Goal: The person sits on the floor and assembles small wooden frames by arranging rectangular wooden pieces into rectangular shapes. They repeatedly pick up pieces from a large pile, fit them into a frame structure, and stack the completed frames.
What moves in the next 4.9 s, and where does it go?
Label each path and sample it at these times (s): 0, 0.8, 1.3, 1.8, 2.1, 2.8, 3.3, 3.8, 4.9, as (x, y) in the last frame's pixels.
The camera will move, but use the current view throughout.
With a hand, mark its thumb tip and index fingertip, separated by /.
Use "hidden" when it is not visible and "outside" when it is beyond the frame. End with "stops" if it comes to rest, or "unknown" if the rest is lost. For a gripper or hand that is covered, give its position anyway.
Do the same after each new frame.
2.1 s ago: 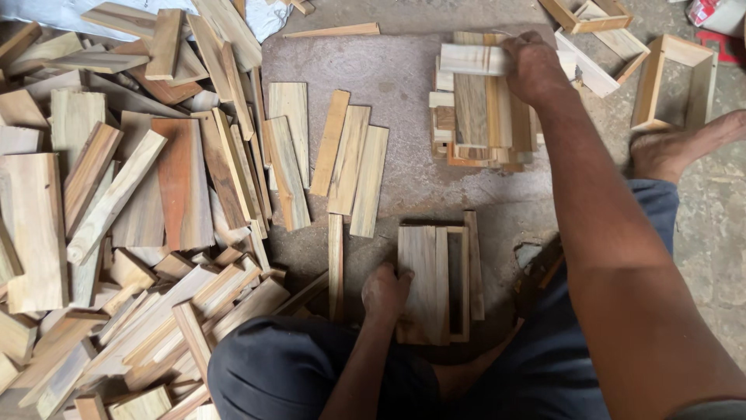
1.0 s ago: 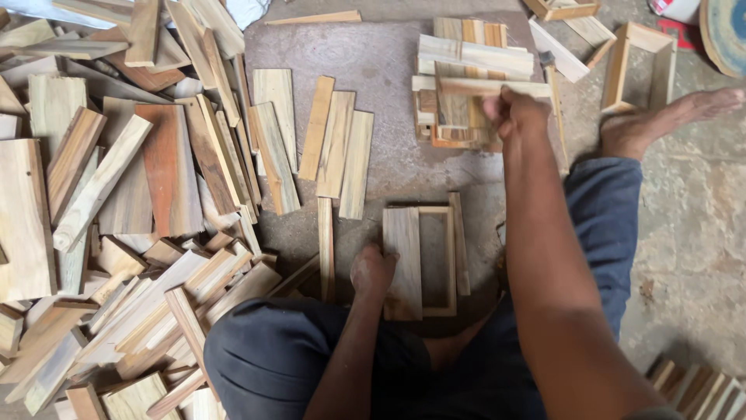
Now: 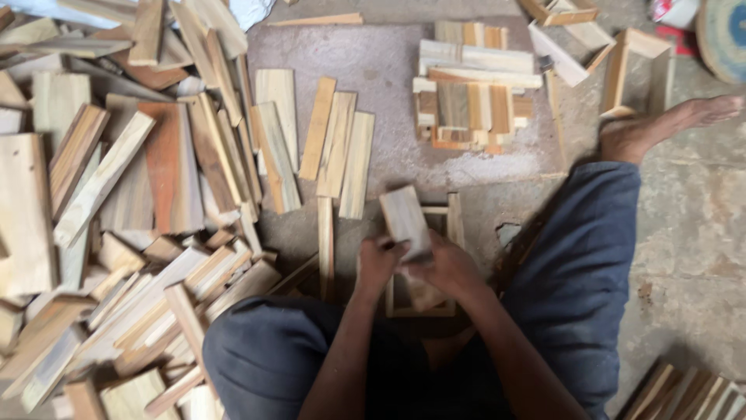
wide grey and orange plank: (413, 243) (472, 191) (484, 108) (476, 101) (479, 98) (473, 93) (479, 99) stops
left hand: (409, 240)/(404, 241) (401, 245)/(394, 247) (403, 246)/(394, 248) (401, 247)/(393, 250) (402, 248)/(393, 250) (402, 250)/(393, 252) (401, 252)/(394, 255) (402, 253)/(393, 254) (393, 259)/(385, 260)
right hand: (411, 254)/(423, 219) (500, 206)/(465, 181) (511, 132)/(482, 98) (488, 118)/(479, 96) (487, 116)/(484, 93) (471, 99)/(470, 84) (391, 70)/(408, 59) (488, 43)/(488, 45) (370, 202)/(388, 185)

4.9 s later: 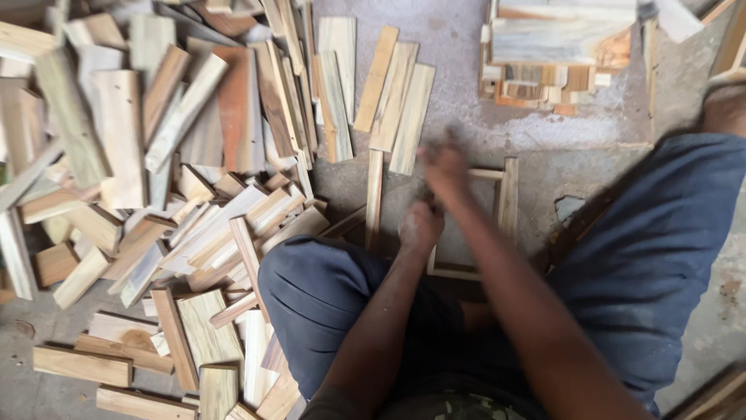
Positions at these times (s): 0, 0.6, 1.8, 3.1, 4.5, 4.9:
pale greenish plank: (413, 119) (497, 248) (453, 209) (460, 209) stops
pale streaked plank: (394, 97) (398, 93) (430, 209) (424, 212) stops
left hand: (438, 209)/(430, 210) (400, 132)/(386, 115) (427, 223)/(418, 219) (399, 213)/(387, 223) (269, 352)/(250, 330) (213, 371)/(215, 365)
right hand: (421, 149)/(443, 134) (499, 252)/(484, 236) (452, 215)/(454, 211) (469, 220)/(483, 217) unknown

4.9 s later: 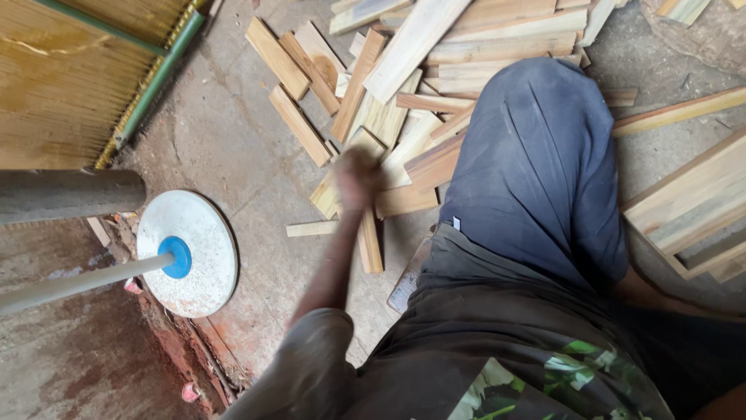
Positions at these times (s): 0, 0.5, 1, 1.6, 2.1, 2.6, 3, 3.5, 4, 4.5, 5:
pale greenish plank: (711, 208) (711, 208) (711, 208) (711, 208) (711, 208) (711, 208) (716, 224) outside outside outside outside
pale streaked plank: (694, 183) (694, 183) (694, 183) (701, 200) (707, 214) (725, 216) (713, 218) stops
plank with orange grain: (277, 58) (277, 58) (266, 89) outside outside outside (743, 252) outside outside (729, 248) (729, 248)
small peach wooden slat: (301, 125) (290, 113) (329, 151) stops
left hand: (372, 160)/(375, 157) (315, 125)/(299, 117) (307, 85)/(296, 85) (645, 243)/(654, 257) (695, 211)/(687, 194) (701, 222)/(690, 210) (700, 223)/(692, 211) (705, 225)/(694, 214) (707, 223)/(698, 211) (691, 221)/(674, 210) (714, 75)/(705, 47)

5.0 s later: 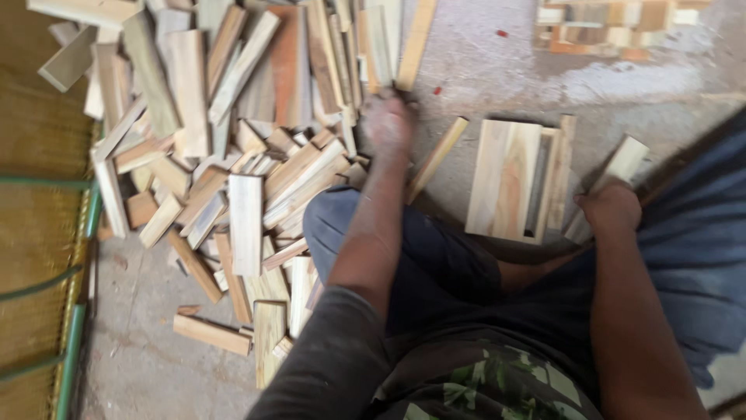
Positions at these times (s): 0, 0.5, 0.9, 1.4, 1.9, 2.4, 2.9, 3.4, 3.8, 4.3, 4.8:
pale greenish plank: (607, 187) (606, 169) (602, 173) (602, 173) (602, 173) (602, 173) (619, 178) (603, 175) (597, 164) (589, 178) (585, 180)
grey-green plank with orange edge: (377, 44) (368, 75) (441, 98) (562, 134) (502, 141) (455, 59) stops
thin tan grained strip: (561, 171) (561, 171) (561, 171) (561, 171) (561, 171) (561, 171) (561, 171) (561, 171) (561, 171) (576, 173) (564, 189)
thin brown strip: (393, 171) (393, 171) (393, 171) (393, 171) (393, 171) (407, 152) (430, 76) (410, 124) (410, 146) (410, 172) (385, 166)
left hand: (409, 110)/(392, 100) (367, 106)/(373, 107) (438, 149)/(440, 141) (498, 186)/(504, 178) (389, 144)/(380, 129) (408, 135)/(401, 132) (432, 32)/(428, 20) (406, 58)/(403, 51) (438, 144)/(424, 116) (442, 158)/(439, 146) (439, 150)/(437, 126)
right hand: (575, 195)/(602, 195) (578, 182)/(611, 174) (557, 185)/(572, 175) (543, 163)/(538, 154) (498, 158)/(497, 154) (535, 165)/(543, 157) (575, 198)/(611, 195) (580, 187)/(610, 181) (568, 183)/(590, 182) (568, 192)/(595, 191) (566, 197)/(570, 193)

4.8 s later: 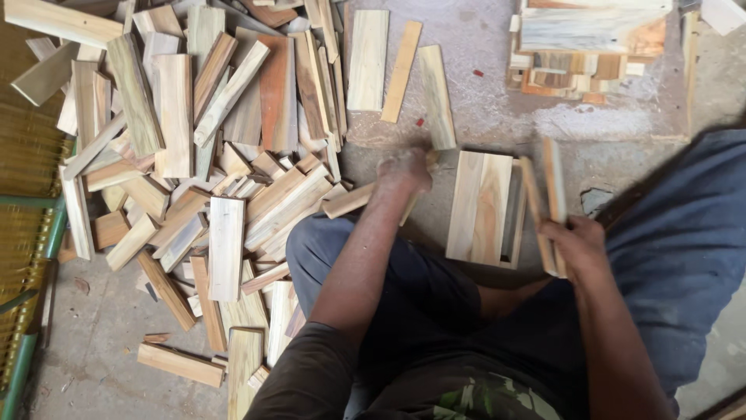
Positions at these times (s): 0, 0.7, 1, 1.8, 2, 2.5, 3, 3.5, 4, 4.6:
pale greenish plank: (556, 208) (453, 107) (544, 199) (522, 184) stops
thin yellow and orange strip: (417, 187) (388, 112) (407, 102) (401, 103) (396, 112) stops
thin tan grained strip: (537, 216) (415, 98) stops
thin brown strip: (371, 192) (343, 135) (363, 131) (470, 219) (470, 212) (426, 88) (441, 87) stops
yellow wooden slat: (317, 84) (317, 84) (317, 84) (317, 84) (317, 84) (305, 78) (323, 70) (497, 222) (502, 227) (459, 199)
left hand: (422, 178)/(420, 157) (394, 121)/(380, 117) (410, 106)/(395, 105) (415, 118)/(408, 122) (336, 109)/(321, 95) (325, 120)/(318, 119) (325, 121)/(327, 118) (413, 208)/(413, 206) (325, 150)/(314, 148) (346, 179)/(351, 175)
right hand: (540, 224)/(544, 221) (459, 151)/(466, 149) (533, 220)/(548, 220) (477, 227)/(476, 226) (484, 223)/(480, 214) (442, 129)/(453, 111) (485, 259)/(482, 247) (500, 215)/(490, 210) (500, 223)/(491, 222) (461, 200)/(456, 208)

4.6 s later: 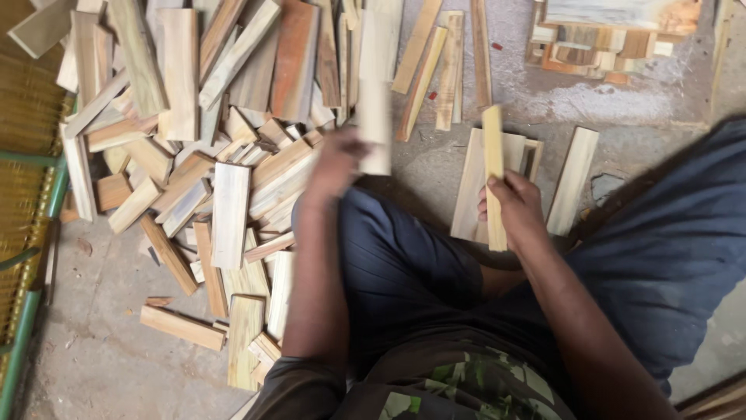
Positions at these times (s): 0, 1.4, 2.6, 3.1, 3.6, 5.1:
plank with orange grain: (508, 169) (508, 169) (508, 169) (561, 175) (616, 186) (616, 186)
yellow wooden slat: (494, 177) (441, 163) (425, 158) (425, 158) (425, 158) (432, 158)
narrow white slat: (374, 117) (445, 140) stops
wide tan plank: hidden (345, 71) (545, 181) (551, 187) (524, 182) (527, 177)
left hand: (376, 149)/(381, 145) (336, 96)/(334, 96) (472, 173)/(464, 172) (480, 182)/(470, 175) (483, 185)/(473, 176) (405, 127)/(400, 128)
right hand: (493, 179)/(486, 187) (436, 176)/(449, 157) (550, 178)/(548, 175) (560, 187)/(559, 189) (529, 179)/(536, 171) (439, 188)/(453, 182)

